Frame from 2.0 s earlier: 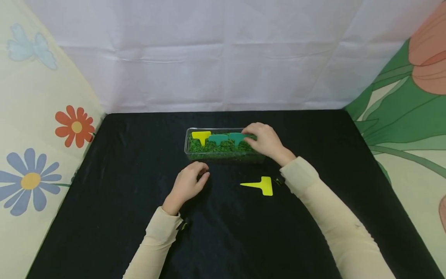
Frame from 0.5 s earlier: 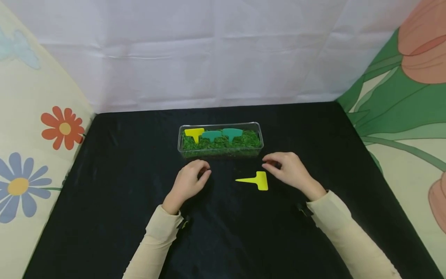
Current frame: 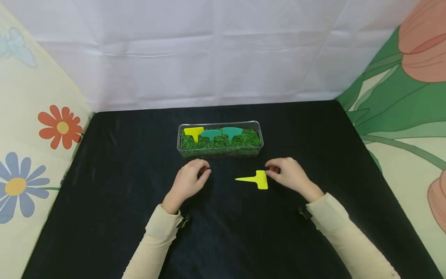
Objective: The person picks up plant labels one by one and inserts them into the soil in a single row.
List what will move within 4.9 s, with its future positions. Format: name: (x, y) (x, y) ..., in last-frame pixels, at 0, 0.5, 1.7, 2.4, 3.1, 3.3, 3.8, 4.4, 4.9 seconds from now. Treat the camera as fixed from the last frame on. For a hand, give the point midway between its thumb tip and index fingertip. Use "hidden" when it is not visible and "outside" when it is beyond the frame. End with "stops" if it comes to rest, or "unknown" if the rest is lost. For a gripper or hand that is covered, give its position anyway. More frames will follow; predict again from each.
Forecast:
yellow T-shaped plant label: (258, 180) (258, 180) (258, 180) (258, 178) (258, 178) (258, 179) (259, 175) (261, 170) (260, 169)
left hand: (219, 170) (235, 171) (247, 178) (246, 178) (246, 178) (244, 176) (241, 173) (244, 168) (251, 171)

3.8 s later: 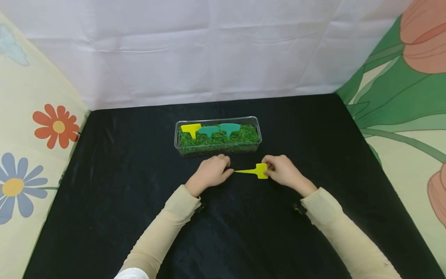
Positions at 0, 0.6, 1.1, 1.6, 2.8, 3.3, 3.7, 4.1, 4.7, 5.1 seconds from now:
yellow T-shaped plant label: (258, 171) (259, 167) (258, 166) (257, 164) (256, 155) (254, 159) (252, 160) (250, 159) (252, 158) (257, 149)
left hand: (240, 170) (242, 165) (249, 168) (249, 168) (252, 166) (255, 161) (256, 160) (254, 160) (252, 161) (236, 163)
right hand: (272, 169) (273, 167) (272, 166) (273, 164) (270, 155) (268, 158) (265, 160) (261, 157) (262, 157) (267, 147)

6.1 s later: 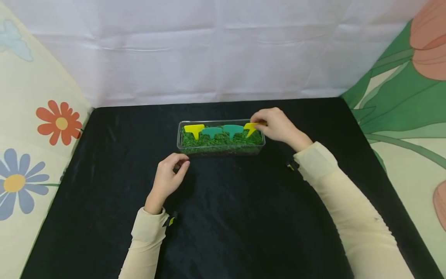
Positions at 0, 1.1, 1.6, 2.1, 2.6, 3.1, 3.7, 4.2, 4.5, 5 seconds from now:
yellow T-shaped plant label: (252, 128) (250, 125) (249, 127) (247, 128) (246, 129) (247, 129) (248, 129) (244, 128) stops

